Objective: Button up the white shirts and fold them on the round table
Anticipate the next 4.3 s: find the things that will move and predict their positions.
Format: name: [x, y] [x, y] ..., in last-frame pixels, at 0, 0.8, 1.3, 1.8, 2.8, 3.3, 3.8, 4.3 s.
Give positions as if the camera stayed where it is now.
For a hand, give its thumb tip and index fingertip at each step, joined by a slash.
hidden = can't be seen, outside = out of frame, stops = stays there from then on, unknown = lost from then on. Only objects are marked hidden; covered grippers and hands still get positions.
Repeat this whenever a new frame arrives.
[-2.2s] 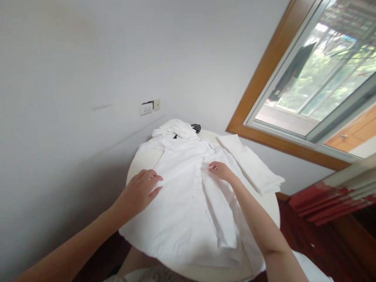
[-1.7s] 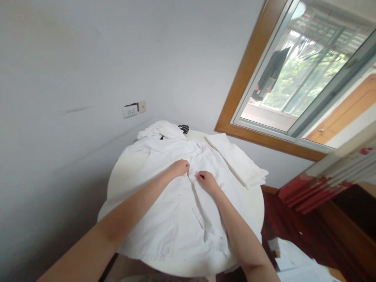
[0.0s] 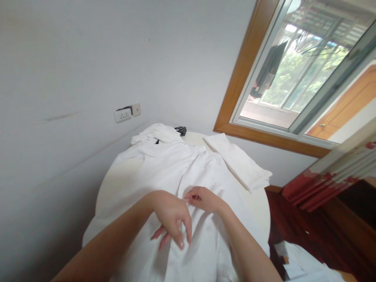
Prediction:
white button-up shirt: [185, 202] [178, 202] [180, 208] [184, 223] [189, 223] [188, 216] [186, 210] [185, 207]
left hand: [182, 245]/[189, 247] [187, 159]/[189, 154] [189, 163]/[191, 157] [189, 185]/[191, 176] [196, 186]/[198, 178] [196, 186]/[198, 179] [185, 165]/[190, 161] [176, 160]/[179, 156]
right hand: [187, 200]/[185, 202] [185, 196]/[185, 182] [190, 210]/[188, 192] [195, 238]/[192, 214] [215, 180]/[218, 173] [204, 161]/[205, 156] [194, 163]/[194, 158] [192, 164]/[191, 160]

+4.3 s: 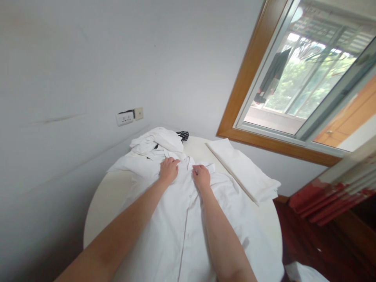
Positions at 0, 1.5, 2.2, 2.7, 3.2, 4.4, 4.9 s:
left hand: [177, 166]/[180, 162] [183, 159]/[182, 163] [186, 162]/[185, 167] [182, 159]/[181, 163] [180, 158]/[180, 162] [180, 159]/[181, 162] [181, 155]/[185, 159]

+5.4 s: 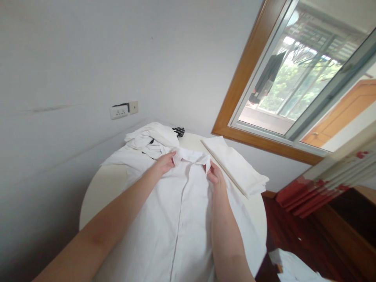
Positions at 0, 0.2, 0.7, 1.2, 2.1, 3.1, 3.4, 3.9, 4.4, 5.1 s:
left hand: [176, 152]/[178, 151] [177, 154]/[178, 151] [180, 158]/[181, 157] [182, 162]/[178, 151] [189, 162]/[189, 162] [189, 161]/[189, 164] [190, 162]/[189, 161] [190, 163]/[191, 162] [191, 165]/[191, 164] [189, 164]/[194, 161]
right hand: [209, 160]/[209, 159] [208, 161]/[208, 159] [202, 163]/[203, 162] [204, 166]/[208, 159] [194, 165]/[194, 164] [195, 165]/[192, 164] [197, 167]/[195, 164] [199, 167]/[196, 168] [195, 166]/[197, 162] [195, 168]/[194, 163]

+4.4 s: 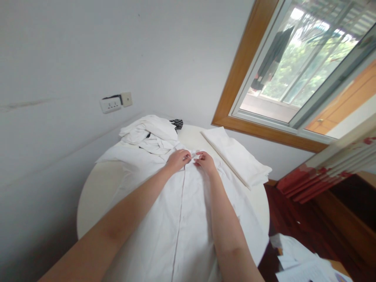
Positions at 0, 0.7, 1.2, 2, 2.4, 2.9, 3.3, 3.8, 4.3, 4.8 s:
right hand: [194, 160]/[196, 155] [195, 161]/[193, 156] [195, 159]/[194, 156] [193, 159]/[191, 156] [193, 158]/[191, 155] [192, 158]/[190, 154] [193, 156]/[193, 154] [190, 159]/[194, 153] [190, 157]/[188, 159] [191, 158]/[188, 158]

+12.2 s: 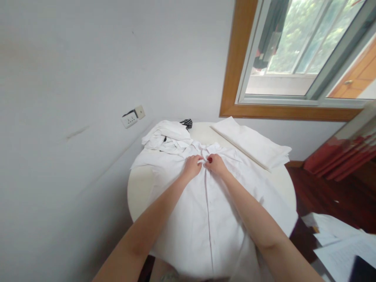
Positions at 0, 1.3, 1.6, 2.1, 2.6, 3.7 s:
left hand: [200, 163]/[202, 159] [206, 160]/[207, 159] [206, 161]/[207, 158] [208, 161]/[206, 159] [208, 161]/[205, 162] [206, 158]/[206, 161]
right hand: [207, 163]/[207, 161] [211, 164]/[209, 159] [214, 162]/[212, 157] [215, 158]/[213, 160] [212, 159]/[214, 165] [210, 161]/[207, 161]

